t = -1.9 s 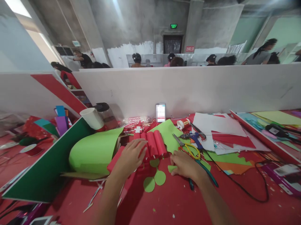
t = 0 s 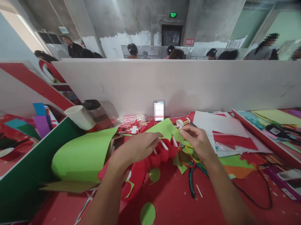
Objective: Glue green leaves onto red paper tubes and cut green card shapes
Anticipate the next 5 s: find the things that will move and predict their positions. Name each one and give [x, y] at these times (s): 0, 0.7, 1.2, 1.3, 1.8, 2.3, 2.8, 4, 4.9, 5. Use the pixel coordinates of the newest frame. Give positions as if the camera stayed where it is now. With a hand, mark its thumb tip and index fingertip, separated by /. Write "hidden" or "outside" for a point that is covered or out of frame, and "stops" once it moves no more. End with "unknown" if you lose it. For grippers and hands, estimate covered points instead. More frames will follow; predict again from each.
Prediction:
row of red paper tubes: [159, 154] [161, 144] [160, 141] [158, 141] [159, 141] [161, 143] [163, 143] [160, 147] [158, 146] [159, 143]
green paper circle: [178, 135] [174, 138] [171, 140] [168, 139] [170, 136] [169, 137] [170, 139] hidden [168, 141] [167, 141]
green paper circle: hidden hidden hidden hidden hidden hidden hidden [167, 189] [167, 182] [167, 182]
left hand: [160, 140]/[163, 139] [165, 155]/[168, 140] [144, 146]/[161, 136] [147, 146]/[161, 135] [158, 149]/[163, 135] [161, 150]/[166, 135] [167, 147]/[169, 136] [161, 145]/[165, 137] [161, 153]/[163, 135] [160, 150]/[164, 133]
right hand: [181, 131]/[180, 135] [169, 134]/[171, 135] [167, 137]/[166, 134] [165, 136]/[165, 134] [166, 132]/[167, 131] [165, 133]/[165, 132] [168, 135]/[165, 131] [156, 178]/[152, 166] [175, 143]/[168, 144] [175, 146]/[168, 145]

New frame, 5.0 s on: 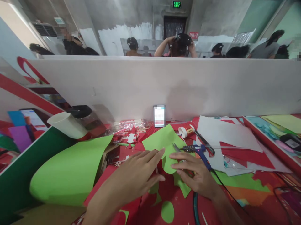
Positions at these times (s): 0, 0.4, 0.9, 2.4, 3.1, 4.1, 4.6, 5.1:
row of red paper tubes: [159, 171] [163, 171] [165, 172] [155, 167] stops
green paper circle: [169, 164] [169, 163] [172, 164] [159, 152] [152, 146] [151, 143] stops
blue hot glue gun: [198, 149] [198, 149] [198, 149] [210, 145] [198, 149] [191, 154] [194, 151] [196, 149]
left hand: [160, 176]/[165, 152] [163, 172]/[169, 162] [170, 174]/[167, 169] [160, 154]/[163, 153] [156, 147]/[156, 146] [154, 144]/[154, 145] stops
right hand: [178, 171]/[170, 170] [178, 170]/[170, 168] [200, 150]/[201, 149] [206, 154]/[201, 148] [191, 154]/[195, 158] [184, 158]/[194, 161] [186, 155]/[196, 157] [190, 154]/[198, 156]

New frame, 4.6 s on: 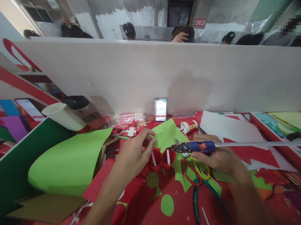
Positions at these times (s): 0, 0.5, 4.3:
blue hot glue gun: [197, 148] [200, 146] [200, 158]
right hand: [190, 152]/[200, 155] [194, 151]/[202, 153] [195, 163]/[206, 163]

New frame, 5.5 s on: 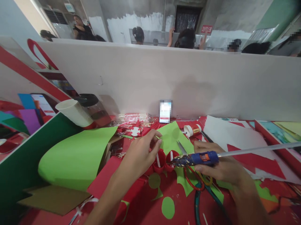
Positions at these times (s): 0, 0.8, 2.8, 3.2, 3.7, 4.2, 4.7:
green paper circle: [158, 138] [157, 138] [158, 138] [162, 143] [175, 156] [176, 156] [174, 160]
blue hot glue gun: [198, 159] [197, 154] [211, 159] [216, 145] [194, 144] [192, 145] hidden
left hand: [160, 141]/[161, 141] [160, 141]/[162, 141] [160, 141]/[161, 141] [161, 145]/[164, 146] [165, 152]/[171, 156] [167, 154]/[174, 158] [157, 157]/[176, 156]
right hand: [192, 166]/[198, 166] [191, 160]/[200, 160] [208, 166]/[214, 165] [210, 155]/[212, 153] [196, 153]/[199, 154] [194, 144]/[196, 146] [178, 149]/[175, 147]

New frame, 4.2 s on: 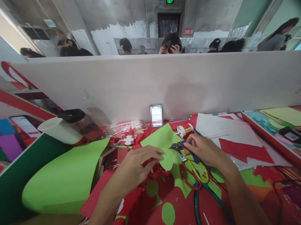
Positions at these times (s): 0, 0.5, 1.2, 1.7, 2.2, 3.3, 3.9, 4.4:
row of red paper tubes: [154, 171] [154, 171] [154, 171] [154, 171] [154, 171] [154, 171] [146, 171] [146, 172]
left hand: [157, 160]/[164, 162] [147, 165]/[166, 160] [157, 157]/[164, 153] [159, 159]/[162, 161] [157, 155]/[163, 157] [152, 153]/[157, 154] [125, 147]/[126, 150] [123, 150]/[124, 152]
right hand: [186, 144]/[188, 146] [168, 153]/[166, 151] [167, 161]/[165, 151] [166, 160]/[164, 151] [166, 160]/[163, 151] [167, 158]/[162, 143] [165, 156]/[161, 149] [166, 156]/[161, 150]

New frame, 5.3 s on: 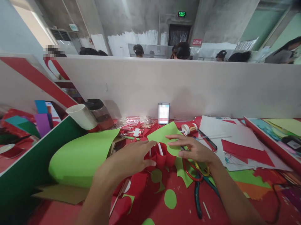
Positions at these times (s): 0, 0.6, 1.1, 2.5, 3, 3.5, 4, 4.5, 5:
green paper circle: [156, 176] [156, 176] [156, 176] hidden [160, 187] [161, 187] [151, 137] [155, 138] [150, 143]
right hand: [176, 156]/[167, 146] [185, 156]/[176, 153] [190, 151]/[179, 148] [184, 170]/[171, 135] [176, 168]/[167, 134] [175, 168]/[164, 151] [174, 168]/[164, 147] [194, 146]/[204, 150] [191, 149]/[201, 149]

